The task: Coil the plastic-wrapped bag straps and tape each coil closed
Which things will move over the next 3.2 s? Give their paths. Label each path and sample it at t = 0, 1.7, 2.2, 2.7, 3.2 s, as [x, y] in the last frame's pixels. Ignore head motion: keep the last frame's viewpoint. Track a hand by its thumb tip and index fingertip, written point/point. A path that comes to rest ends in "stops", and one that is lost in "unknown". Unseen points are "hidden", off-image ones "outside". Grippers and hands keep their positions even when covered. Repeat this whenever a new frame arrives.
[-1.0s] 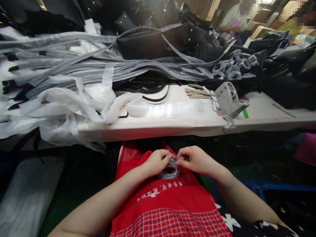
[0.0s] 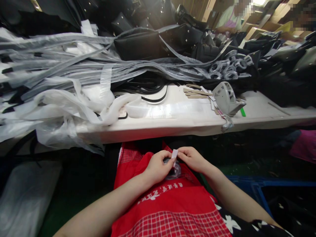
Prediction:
plastic-wrapped bag strap: [173, 169] [180, 151] [178, 149] [176, 147] [166, 142]
white paper strip: [174, 155] [177, 150] [177, 150] [177, 149] [169, 142]
left hand: [175, 158]/[174, 162] [179, 147]/[176, 146] unknown
right hand: [176, 153]/[177, 161] [241, 103]/[240, 100] [244, 99]/[241, 102] [236, 112]/[235, 115] [174, 147]/[173, 152]

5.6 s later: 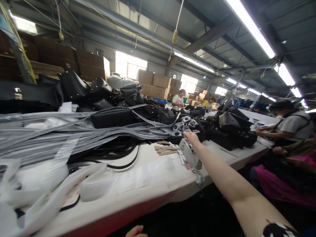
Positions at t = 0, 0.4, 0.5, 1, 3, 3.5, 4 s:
plastic-wrapped bag strap: hidden hidden hidden hidden hidden [211, 228] outside
white plastic sleeve: [66, 149] [66, 149] [66, 149] [66, 149] [73, 189] [86, 204] [86, 204]
right hand: [183, 133]/[183, 136] [165, 178]/[170, 184] stops

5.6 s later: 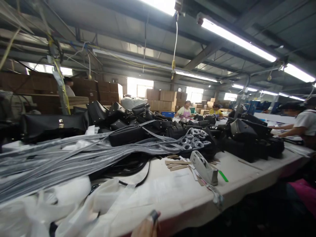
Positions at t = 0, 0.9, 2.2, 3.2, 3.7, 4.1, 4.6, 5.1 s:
plastic-wrapped bag strap: [154, 217] outside [149, 235] outside [141, 232] outside outside outside
left hand: [157, 222]/[159, 218] outside/[156, 235] [137, 212]/[152, 222] outside [129, 206]/[140, 217] outside [144, 216]/outside [140, 214]/[151, 227]

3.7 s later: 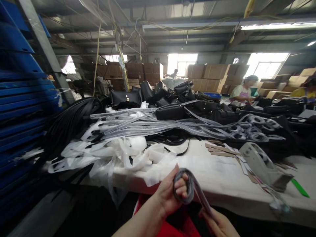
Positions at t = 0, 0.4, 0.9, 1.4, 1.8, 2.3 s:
plastic-wrapped bag strap: [185, 186] [196, 199] [195, 204] [192, 196] [190, 198] [194, 209]
left hand: [176, 165]/[187, 176] [207, 214]/[198, 212] [187, 177]/[199, 198] [183, 174]/[194, 187] [184, 175]/[190, 194] [191, 187]/[192, 195]

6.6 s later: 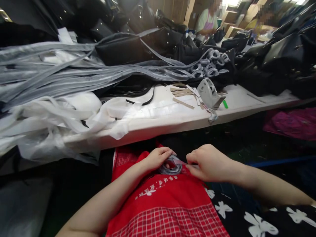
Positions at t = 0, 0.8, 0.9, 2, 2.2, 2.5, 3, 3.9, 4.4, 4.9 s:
plastic-wrapped bag strap: [171, 165] [170, 166] [171, 165] [176, 161] [174, 161] [174, 162] [175, 162] [171, 143] stops
white paper strip: [183, 164] [173, 160] [173, 156] [177, 153] [175, 151] [174, 150] [176, 154] [171, 144] stops
left hand: [174, 151]/[175, 156] [176, 153]/[176, 157] [176, 154]/[176, 158] [178, 158]/[176, 161] [176, 154]/[174, 159] [175, 155]/[173, 157] [178, 158]/[174, 152] [173, 141]/[170, 142] unknown
right hand: [187, 168]/[193, 172] [175, 164]/[177, 165] [175, 163]/[178, 164] [173, 149]/[176, 155] [172, 149]/[173, 154] [177, 149]/[176, 155] [175, 155]/[175, 156] [222, 101]/[221, 98] [224, 93]/[222, 96] [217, 105]/[218, 108]

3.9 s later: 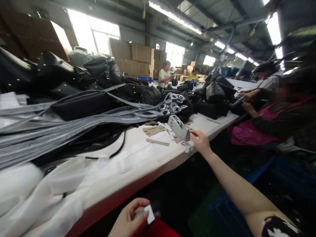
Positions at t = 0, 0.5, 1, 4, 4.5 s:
plastic-wrapped bag strap: [149, 212] [149, 212] [149, 212] [166, 122] hidden
white paper strip: [149, 214] [150, 215] [150, 215] [172, 124] hidden
right hand: [190, 137]/[188, 134] [190, 127]/[189, 129] [188, 139]/[190, 141] [166, 128]/[167, 132] [153, 156]/[155, 159]

